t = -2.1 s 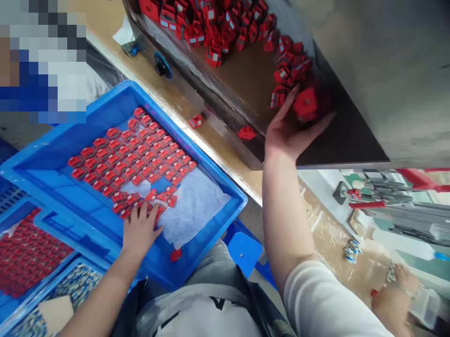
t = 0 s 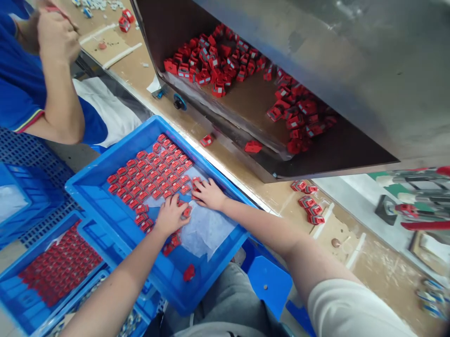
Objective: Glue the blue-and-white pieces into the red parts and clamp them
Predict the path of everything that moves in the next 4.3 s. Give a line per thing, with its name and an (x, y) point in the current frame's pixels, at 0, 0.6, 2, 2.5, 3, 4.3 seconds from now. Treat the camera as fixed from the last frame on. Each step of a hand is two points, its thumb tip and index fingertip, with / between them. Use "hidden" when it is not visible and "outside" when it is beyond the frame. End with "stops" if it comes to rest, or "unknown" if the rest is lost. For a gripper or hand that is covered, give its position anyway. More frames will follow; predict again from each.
handful of red parts: (185, 210) (184, 206) (265, 100) hidden hidden hidden
handful of red parts: hidden (196, 192) (196, 193) (196, 189) (276, 100) hidden
left hand: (189, 215)/(188, 205) (189, 207)/(186, 199) (247, 98)/(247, 98) (160, 209)/(146, 193) (157, 205)/(142, 189) (159, 197)/(145, 193)
right hand: (197, 201)/(194, 191) (195, 199)/(195, 191) (193, 200)/(191, 192) (190, 194)/(193, 185) (267, 104)/(279, 92) (195, 182)/(193, 178)

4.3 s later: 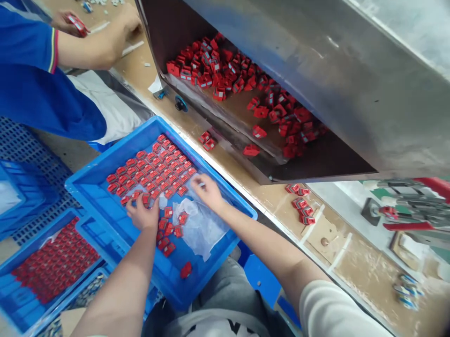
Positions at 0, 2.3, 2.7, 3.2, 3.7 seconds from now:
handful of red parts: (167, 225) (173, 226) (171, 218) (172, 218) (179, 217)
left hand: (158, 199)/(143, 195) (189, 195)/(189, 190) (171, 245)/(167, 236) (179, 266)/(182, 247) (186, 274)/(196, 263)
right hand: (194, 185)/(192, 181) (176, 229)/(169, 232) (177, 228)/(170, 224) (179, 232)/(175, 227) (169, 204)/(168, 206)

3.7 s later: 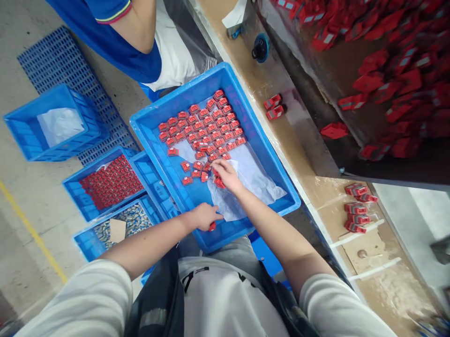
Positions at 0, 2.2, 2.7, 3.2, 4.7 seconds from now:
handful of red parts: (217, 178) (204, 167) (295, 130) hidden hidden
left hand: (210, 226)/(220, 221) (238, 139)/(233, 132) (205, 169)/(199, 153) (193, 176)/(193, 161) (186, 161)/(188, 148)
right hand: (214, 162)/(209, 165) (200, 172)/(204, 157) (322, 112)/(292, 114) (342, 88)/(327, 85) (210, 182)/(203, 172)

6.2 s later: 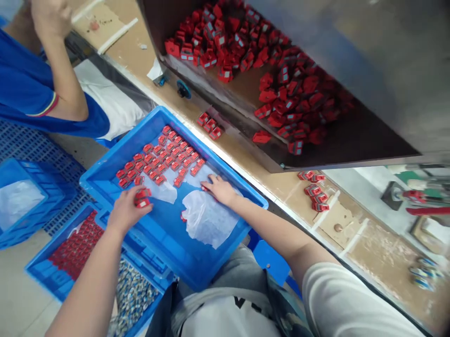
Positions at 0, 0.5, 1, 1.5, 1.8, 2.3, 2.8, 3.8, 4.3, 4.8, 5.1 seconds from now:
handful of red parts: (207, 185) (210, 197) (209, 198) hidden hidden hidden hidden hidden hidden hidden hidden
handful of red parts: hidden hidden hidden hidden hidden hidden (178, 180) (188, 182) (167, 169) hidden hidden
handful of red parts: hidden hidden hidden hidden hidden hidden hidden (197, 178) (198, 180) (201, 190) (200, 183)
right hand: (206, 189)/(201, 183) (215, 197)/(207, 197) (209, 201)/(206, 200) (217, 144)/(226, 116) (183, 187)/(176, 177) (177, 184)/(177, 173) (187, 186)/(181, 172) (195, 184)/(194, 176) (194, 186)/(193, 176) (196, 195)/(195, 188) (194, 190)/(193, 181)

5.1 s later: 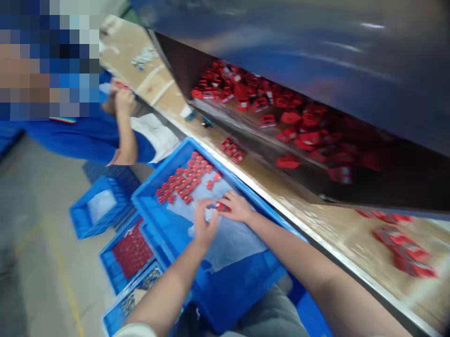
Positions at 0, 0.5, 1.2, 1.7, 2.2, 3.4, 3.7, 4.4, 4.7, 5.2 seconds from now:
white paper liner sheet: (231, 239) (231, 239) (231, 239) (231, 239) (231, 239) (185, 214) (195, 207) (216, 214) (211, 207) (211, 204)
handful of red parts: (222, 206) (222, 196) hidden hidden hidden hidden hidden hidden hidden hidden
handful of red parts: hidden (216, 212) (217, 213) (207, 219) (205, 221) (170, 218) (143, 215) hidden hidden hidden
left hand: (212, 211)/(212, 202) (224, 222)/(221, 211) (219, 213)/(218, 209) (210, 220)/(209, 215) (211, 227)/(206, 218) (177, 212)/(179, 209) (140, 204)/(142, 214) (290, 97)/(277, 105) (236, 167)/(231, 160) (193, 209)/(201, 206)
right hand: (215, 213)/(215, 202) (213, 199)/(220, 191) (226, 191)/(224, 180) (204, 195)/(207, 186) (204, 193)/(209, 187) (205, 227)/(202, 213) (224, 227)/(219, 220) (229, 215)/(223, 209) (231, 212)/(223, 211) (255, 242)/(252, 239)

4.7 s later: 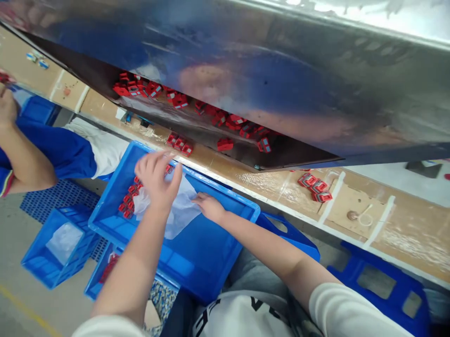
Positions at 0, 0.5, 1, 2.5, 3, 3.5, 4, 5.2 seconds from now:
white paper liner sheet: (177, 206) (177, 203) (186, 208) (271, 253) (228, 223) (216, 212) (211, 154) (208, 148)
left hand: (180, 165)/(174, 159) (161, 213)/(171, 207) (155, 211)/(152, 193) (229, 148)/(224, 139) (220, 157)/(227, 137) (184, 204)/(187, 198) (194, 127)/(200, 120) (205, 153)/(205, 131)
right hand: (199, 204)/(192, 205) (217, 225)/(216, 222) (218, 218)/(218, 212) (295, 261)/(291, 254) (241, 214)/(235, 224) unknown

